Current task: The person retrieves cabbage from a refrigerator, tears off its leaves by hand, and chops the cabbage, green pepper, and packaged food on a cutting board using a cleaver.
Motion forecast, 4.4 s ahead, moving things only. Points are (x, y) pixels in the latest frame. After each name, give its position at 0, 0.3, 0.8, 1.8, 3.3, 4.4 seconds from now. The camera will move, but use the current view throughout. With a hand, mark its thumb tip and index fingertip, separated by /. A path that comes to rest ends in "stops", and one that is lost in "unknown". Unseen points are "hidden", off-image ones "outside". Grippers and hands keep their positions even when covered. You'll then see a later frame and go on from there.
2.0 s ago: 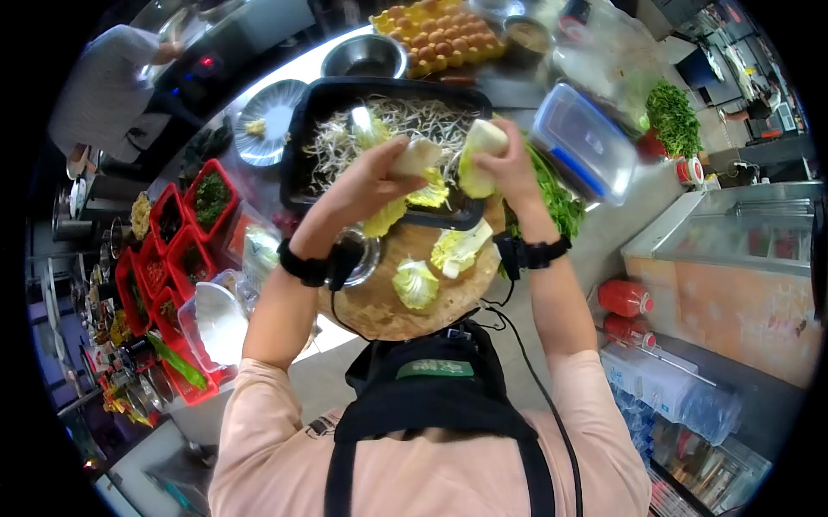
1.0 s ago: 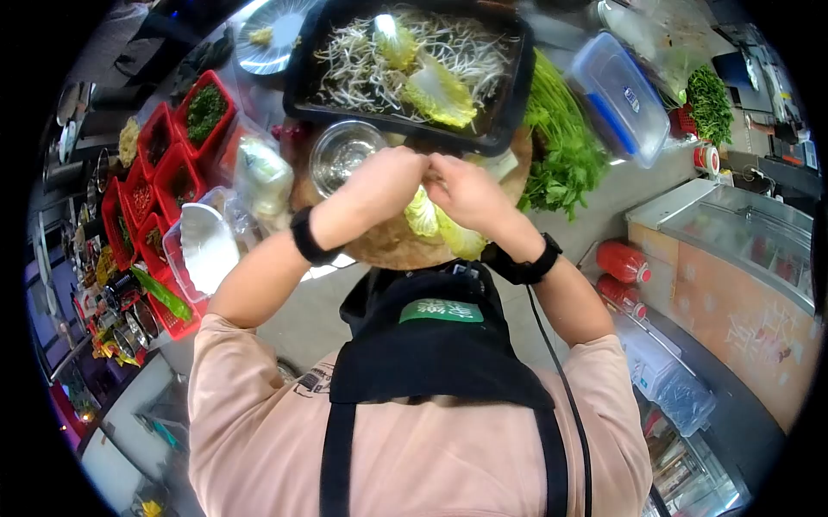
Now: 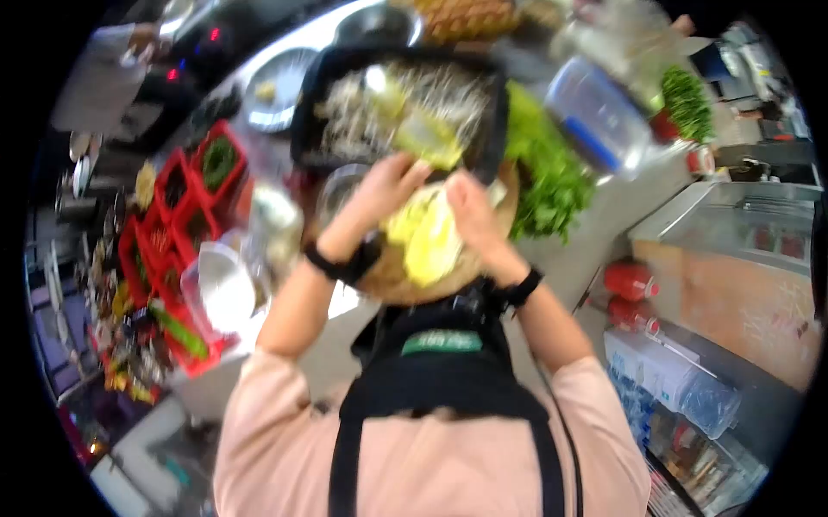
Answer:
baby napa cabbage head: (433, 238) (445, 253) (441, 242) (400, 252) (354, 290) (378, 285)
cleaver with wooden handle: (523, 57) (523, 57) (523, 57) (523, 57) (509, 43) (368, 275)
narrow yellow cabbage leaf: (402, 222) (393, 233) (360, 135) stops
left hand: (427, 171)/(417, 177) (427, 209)/(418, 201) (372, 109)/(362, 97) (413, 257)/(392, 225) (369, 300)/(340, 287) (389, 296)/(365, 284)
right hand: (446, 185)/(453, 197) (434, 207)/(448, 208) (440, 182)/(442, 190) (537, 70)/(539, 64) (575, 142)/(567, 85) (436, 298)/(420, 282)

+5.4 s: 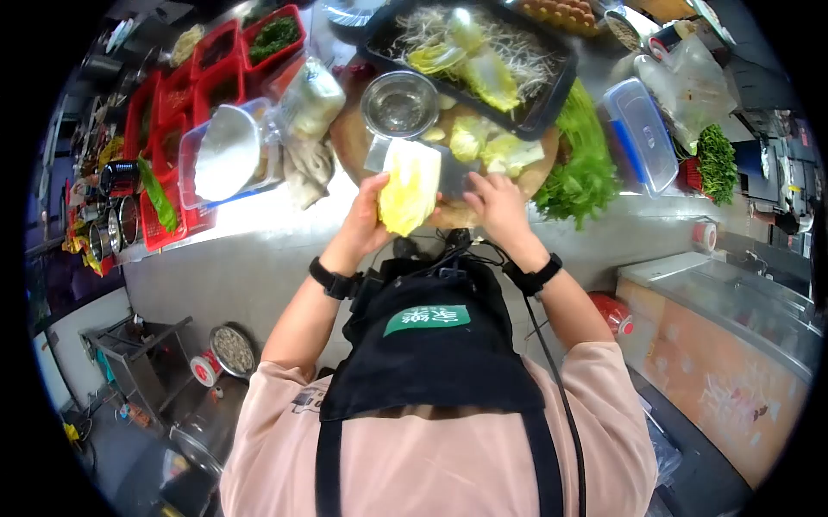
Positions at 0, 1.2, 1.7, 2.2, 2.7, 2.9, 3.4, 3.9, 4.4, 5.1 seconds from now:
baby napa cabbage head: (409, 185) (561, 47) (546, 44) (548, 41) (539, 46) (528, 47) (421, 53) (333, 152) (314, 160) (307, 171)
cleaver with wooden handle: (446, 168) (445, 162) (445, 162) (445, 162) (445, 162) (445, 162) (445, 162) (445, 162) (424, 170) (566, 209)
pale yellow cabbage leaf: hidden (498, 17) (498, 27) (498, 36) (498, 36) (498, 36) (498, 36) (498, 36) (498, 36) hidden
small curled cabbage leaf: hidden hidden hidden hidden (455, 9) outside outside outside outside hidden
left hand: (384, 170)/(426, 167) (520, 5)/(524, 14) (559, 43)/(541, 27) (556, 51)/(542, 16) (526, 33)/(509, 9) (551, 47)/(520, 15) (446, 62)/(412, 20) (356, 158)/(315, 134) (326, 173)/(296, 153) (413, 188)/(415, 156)
right hand: (472, 196)/(473, 163) (585, 53)/(585, 41) (561, 53)/(560, 31) (548, 29)/(538, 29) (559, 37)/(550, 32) (546, 36)/(541, 38) (564, 62)/(563, 53) (537, 179)/(521, 154) (505, 226)/(491, 192) (569, 283)/(558, 276)

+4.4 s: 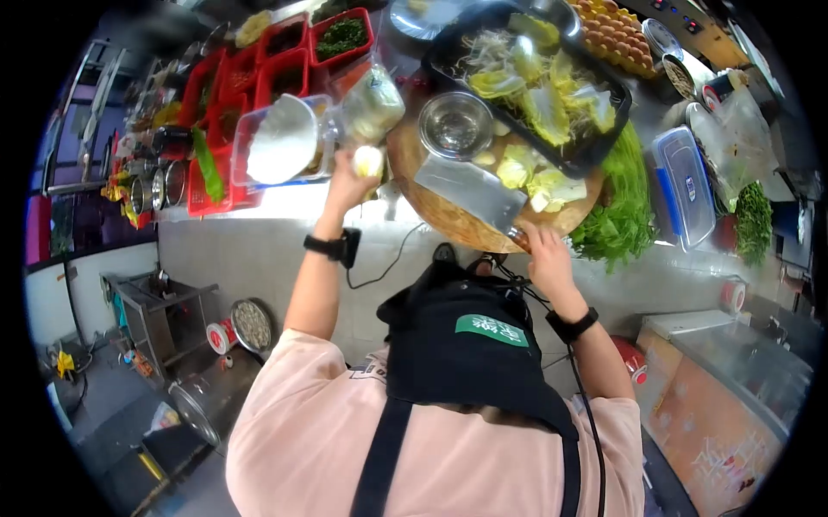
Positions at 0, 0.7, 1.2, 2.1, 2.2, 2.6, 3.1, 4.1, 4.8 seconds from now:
cleaver with wooden handle: (471, 193) (598, 252) (603, 229) (577, 231) (576, 232) (560, 237) (519, 241) (740, 393) hidden
round leafy cabbage scrap: (516, 165) (516, 165) (516, 165) (525, 179) (530, 185) (524, 197) hidden hidden hidden
cabbage scrap with white stem: (555, 190) (555, 190) (555, 190) (545, 191) (546, 194) (538, 216) (526, 197) (753, 355) (817, 299)
left hand: (377, 179)/(351, 154) (457, 209)/(464, 178) (532, 158)/(507, 127) (533, 192)/(535, 159) (544, 198)/(549, 165) (529, 225)/(542, 185) (534, 211)/(529, 171) (753, 370)/(771, 347) unknown
right hand: (538, 259)/(530, 224) (589, 324)/(581, 315) (587, 290)/(577, 281) (557, 292)/(547, 286) (556, 291)/(544, 285) (539, 294)/(540, 279) (503, 285)/(519, 263) (709, 407)/(721, 393) (800, 336)/(803, 331)

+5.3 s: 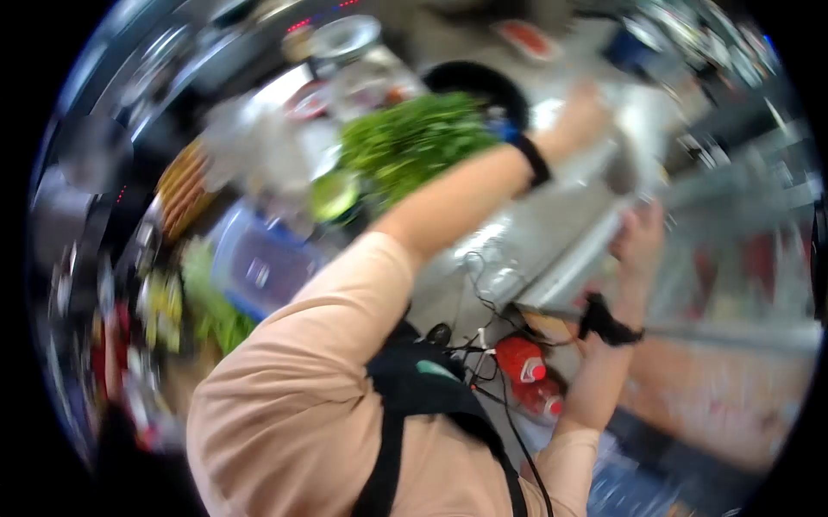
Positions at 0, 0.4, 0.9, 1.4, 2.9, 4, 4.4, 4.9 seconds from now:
cleaver with wooden handle: (642, 145) (508, 144) (217, 380) (192, 389) (172, 372) stops
stainless steel refrigerator door: hidden hidden hidden hidden hidden (315, 326) (377, 372) (414, 358)
left hand: (618, 127)/(618, 107) (436, 319)/(443, 295) (173, 401)/(177, 397) (157, 377)/(158, 376) (210, 455)/(213, 444) (284, 387)/(282, 379) (326, 337)/(316, 326) (349, 271)/(342, 260)
right hand: (627, 209)/(638, 193) (560, 263)/(571, 210) (279, 411)/(243, 408) (212, 410)/(199, 405) (210, 401)/(204, 396) (318, 399)/(317, 392) (391, 412)/(401, 394) (423, 405)/(433, 386)

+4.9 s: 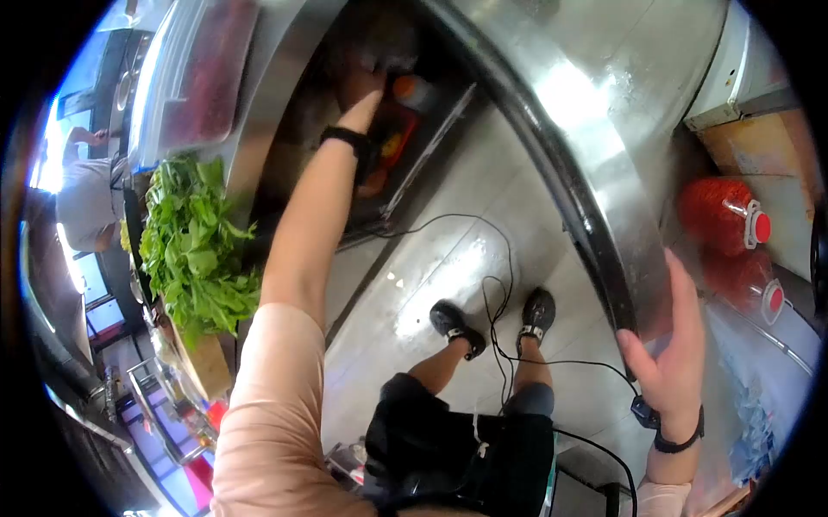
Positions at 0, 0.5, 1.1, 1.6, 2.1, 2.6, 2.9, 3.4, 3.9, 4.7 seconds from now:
cleaver with wooden handle: (162, 343) (162, 343) (162, 343) (162, 343) (162, 343) (162, 343) (162, 343) (162, 343) (165, 349) (119, 371)
stainless steel refrigerator door: (582, 162) (553, 119) (108, 378) hidden hidden hidden hidden hidden hidden hidden
clear plastic bag: (382, 49) (406, 64) (176, 488) (123, 435) (137, 405) (140, 396) (142, 396) (142, 409) stops
folded pale yellow tofu sheets: hidden (433, 56) (171, 492) (124, 429) (147, 380) (160, 365) (165, 365) (133, 422) (149, 405) (164, 369)
left hand: (378, 68)/(358, 58) (385, 81)/(388, 88) (180, 509)/(178, 508) (141, 448)/(142, 450) (178, 429)/(176, 430) (168, 374)/(170, 369) (166, 368)/(170, 366) (131, 419)/(129, 412) (145, 407)/(145, 394) (162, 373)/(167, 366)
right hand: (636, 331)/(671, 250) (635, 337)/(672, 253) (218, 482)/(209, 449) (183, 462)/(180, 449) (160, 399)/(166, 394) (154, 368)/(152, 356) (169, 376)/(155, 353) (171, 390)/(164, 382) (162, 361)/(153, 348) (132, 422)/(127, 406)

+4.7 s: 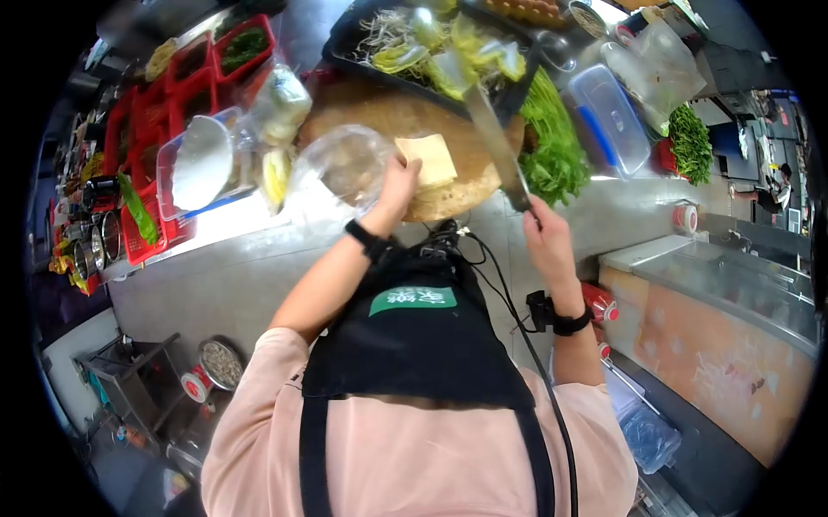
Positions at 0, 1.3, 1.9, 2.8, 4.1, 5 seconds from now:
cleaver with wooden handle: (490, 136) (432, 155) (407, 171) (537, 160) (383, 118) (383, 118)
clear plastic bag: (343, 172) (343, 172) (343, 172) (343, 172) (358, 223) (660, 265)
folded pale yellow tofu sheets: (427, 160) (427, 167) (427, 160) (414, 172) (427, 37) (427, 37)
left hand: (420, 160)/(412, 156) (398, 168)/(409, 154) (386, 180)/(397, 165) (413, 166)/(422, 156) (354, 248)/(357, 226) (635, 256)/(648, 252)
right hand: (529, 214)/(529, 196) (451, 210)/(453, 210) (427, 221)/(431, 216) (545, 223)/(540, 225) (408, 185)/(398, 144) (673, 286)/(676, 258)

